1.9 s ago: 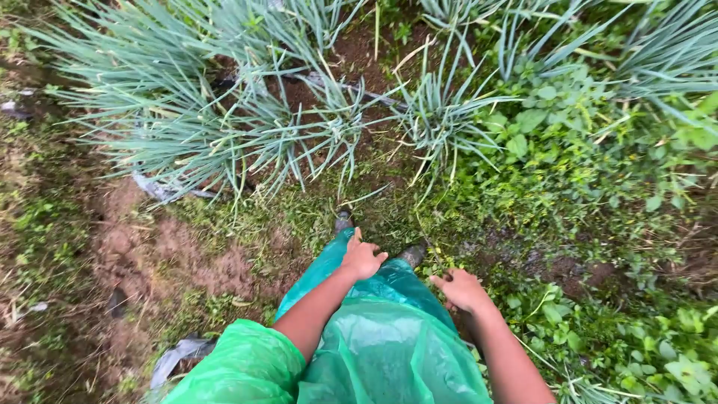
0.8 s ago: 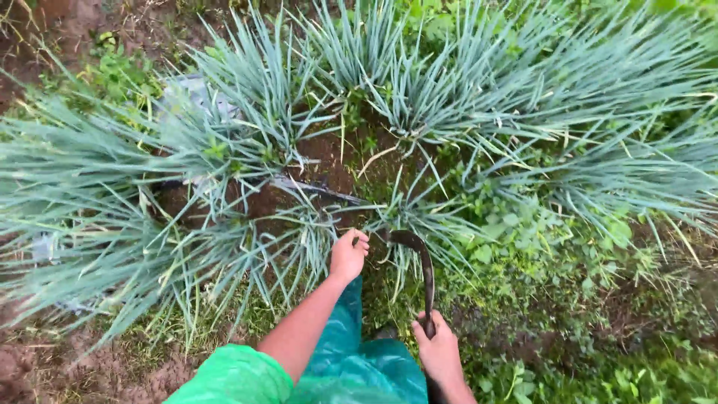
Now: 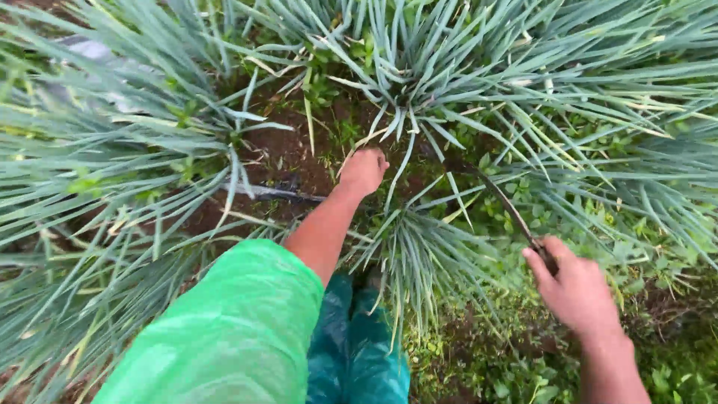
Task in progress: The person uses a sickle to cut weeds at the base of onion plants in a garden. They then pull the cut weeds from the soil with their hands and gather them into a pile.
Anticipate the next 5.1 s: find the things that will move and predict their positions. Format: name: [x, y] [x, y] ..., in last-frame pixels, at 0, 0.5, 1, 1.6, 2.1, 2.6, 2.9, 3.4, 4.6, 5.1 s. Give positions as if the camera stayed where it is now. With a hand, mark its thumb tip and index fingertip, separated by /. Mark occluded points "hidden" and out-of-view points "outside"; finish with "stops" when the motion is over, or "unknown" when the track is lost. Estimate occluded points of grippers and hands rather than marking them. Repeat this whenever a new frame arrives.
curved dark sickle: [516, 217] [494, 210] [523, 209] [491, 202] [475, 197] [482, 190] [475, 196] [474, 198] [482, 219] [477, 212]
left hand: [385, 165]/[382, 170] [406, 178]/[423, 157] [415, 179]/[427, 172] [407, 185]/[425, 177] [407, 176]/[404, 176] [400, 171]/[404, 169] [397, 173]/[399, 173] [384, 175]/[397, 158] [415, 197]/[416, 192] [392, 189]/[395, 179]
right hand: [527, 259]/[535, 250] [493, 251]/[495, 254] [505, 252]/[505, 249] [486, 235]/[485, 244] [469, 227]/[472, 234] [471, 221]/[472, 222] [465, 229]/[465, 230] [467, 232]/[468, 231] [473, 255]/[475, 259] [471, 251]/[476, 245]

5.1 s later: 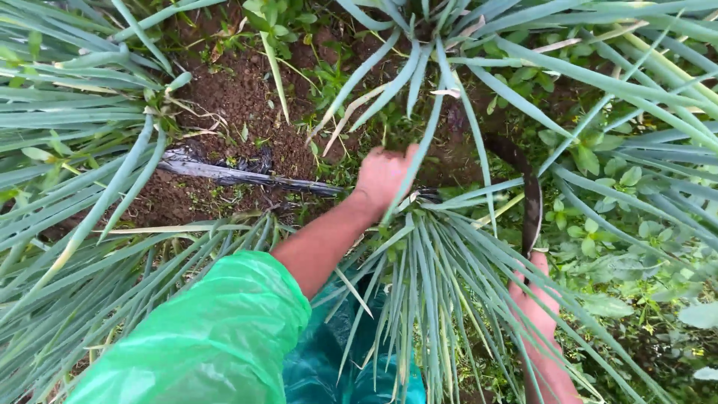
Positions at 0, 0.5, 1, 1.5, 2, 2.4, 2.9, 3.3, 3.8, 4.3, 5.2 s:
curved dark sickle: [533, 208] [546, 202] [549, 202] [551, 203] [547, 203] [545, 204] [545, 204] [536, 194] [517, 187] [506, 190] [513, 191]
left hand: [407, 170]/[412, 155] [427, 195]/[442, 177] [421, 188]/[432, 177] [427, 192]/[438, 174] [436, 164]/[435, 153] [387, 135]/[388, 133] [397, 144]/[396, 132] [393, 148]/[405, 126] [388, 148]/[393, 131] [395, 148]/[407, 134] [414, 159]/[419, 154]
right hand: [519, 266]/[526, 254] [522, 257]/[532, 250] [523, 259]/[540, 247] [523, 254]/[518, 273] [518, 259]/[510, 262] [518, 256]/[517, 254] [519, 258]/[522, 257] [513, 245]/[507, 253] [496, 243]/[499, 239] [494, 239]/[491, 244] [491, 240]/[487, 249]

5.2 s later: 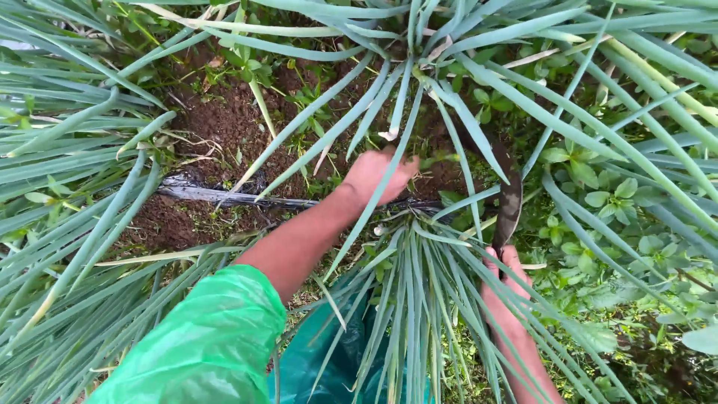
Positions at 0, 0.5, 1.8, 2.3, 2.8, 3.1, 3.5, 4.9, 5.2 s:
curved dark sickle: [510, 200] [515, 188] [543, 210] [537, 205] [536, 208] [536, 206] [534, 210] [531, 204] [528, 205]
left hand: [403, 172]/[408, 166] [399, 168]/[405, 159] [401, 120]/[412, 100] [379, 93]/[387, 78] [390, 116]/[397, 108] [396, 105]/[402, 79] [360, 82]/[377, 65] [401, 99]/[401, 81] [388, 141]/[390, 123]
right hand: [488, 251]/[486, 260] [493, 237]/[494, 240] [530, 255]/[537, 255] [521, 254]/[524, 249] [518, 260]/[518, 254] [518, 260]/[516, 254] [517, 263]/[513, 258] [505, 258]/[499, 252] [504, 260]/[500, 254]

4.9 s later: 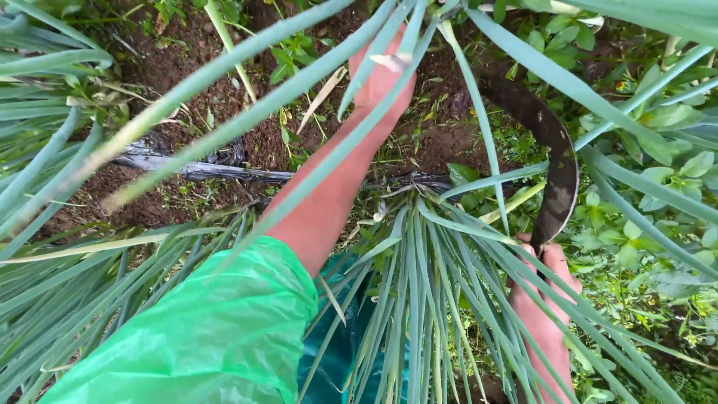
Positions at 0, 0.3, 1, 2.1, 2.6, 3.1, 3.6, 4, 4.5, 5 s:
curved dark sickle: [562, 185] [558, 186] [560, 195] [541, 161] [502, 158] [527, 152] [508, 145] [529, 139] [509, 111] [502, 107]
left hand: [408, 53]/[408, 31] [391, 106]/[394, 83] [362, 104]/[365, 96] [390, 110]/[395, 87] [392, 107]/[399, 84] [387, 88]/[380, 75] [358, 99]/[352, 82] [393, 80]/[358, 57] [355, 98]/[358, 75] [354, 102]/[355, 91]
right hand: [527, 248]/[519, 239] [526, 250]/[520, 242] [527, 260]/[520, 249] [520, 218]/[516, 211] [494, 211]/[493, 215] [501, 211]/[495, 214] [498, 201]/[493, 202] [509, 207]/[502, 205] [497, 173]/[487, 173] [489, 164]/[479, 174]

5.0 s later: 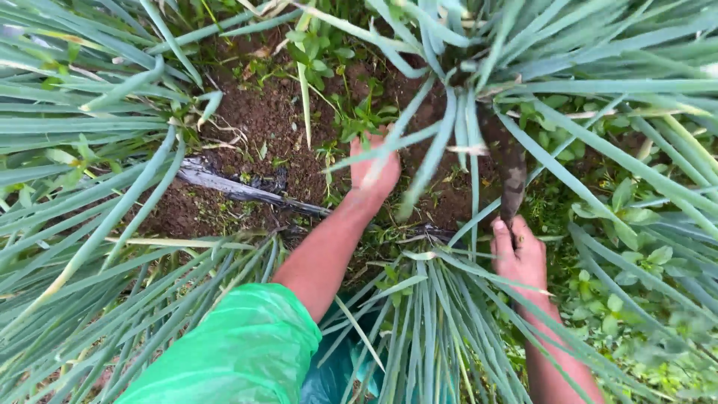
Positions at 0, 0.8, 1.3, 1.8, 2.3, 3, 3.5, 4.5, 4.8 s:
curved dark sickle: [513, 180] [501, 187] [561, 238] [509, 179] [489, 184] [498, 173] [506, 171] [488, 193] [500, 201]
leafy green weed sprig: [362, 121] [365, 116] [369, 113] [365, 115] [366, 115] [364, 114] [357, 109] [365, 118] [355, 77]
left hand: [385, 154]/[386, 145] [388, 154]/[389, 136] [379, 155]/[383, 138] [387, 162]/[389, 142] [388, 158]/[382, 143] [376, 153]/[379, 138] [376, 157]/[375, 130] [384, 180]/[387, 167] [428, 199]/[383, 164]
right hand: [498, 223]/[488, 231] [498, 231]/[490, 237] [553, 294]/[553, 299] [494, 228]/[494, 236] [485, 229]/[481, 244] [476, 225]/[468, 236] [483, 225]/[475, 239] [486, 241]/[483, 250] [498, 258]/[500, 269]

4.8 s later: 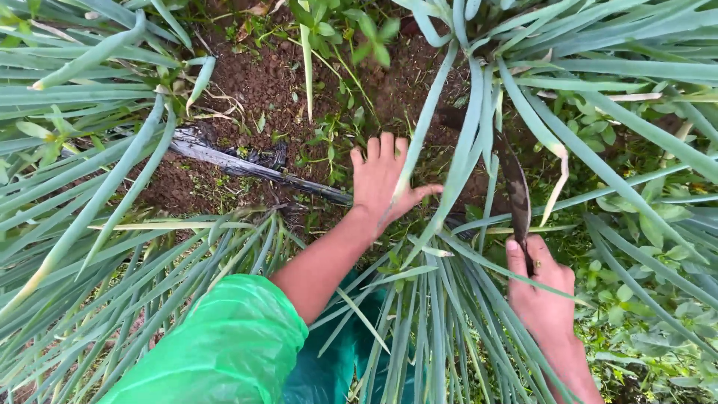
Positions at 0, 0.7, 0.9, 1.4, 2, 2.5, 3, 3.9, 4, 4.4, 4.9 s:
curved dark sickle: [517, 191] [547, 212] [527, 217] [529, 219] [515, 183] [519, 177] [483, 193] [507, 205] [489, 200] [478, 206] [499, 198]
left hand: [440, 185]/[393, 145] [385, 181]/[389, 149] [384, 174]/[384, 149] [384, 177]/[387, 160] [377, 183]/[376, 171] [381, 184]/[380, 173] [378, 192]/[377, 185] [368, 190]/[374, 170] [371, 191]/[373, 175] [371, 196]/[373, 178] [368, 199]/[377, 178]
right hand: [510, 249]/[511, 260] [533, 270]/[529, 274] [529, 268]/[523, 267] [523, 272]/[519, 289] [507, 231]/[501, 243] [502, 231]/[495, 243] [490, 238]/[487, 238] [502, 253]/[503, 267] [490, 248]/[491, 257] [493, 246]/[488, 242] [505, 246]/[504, 243]

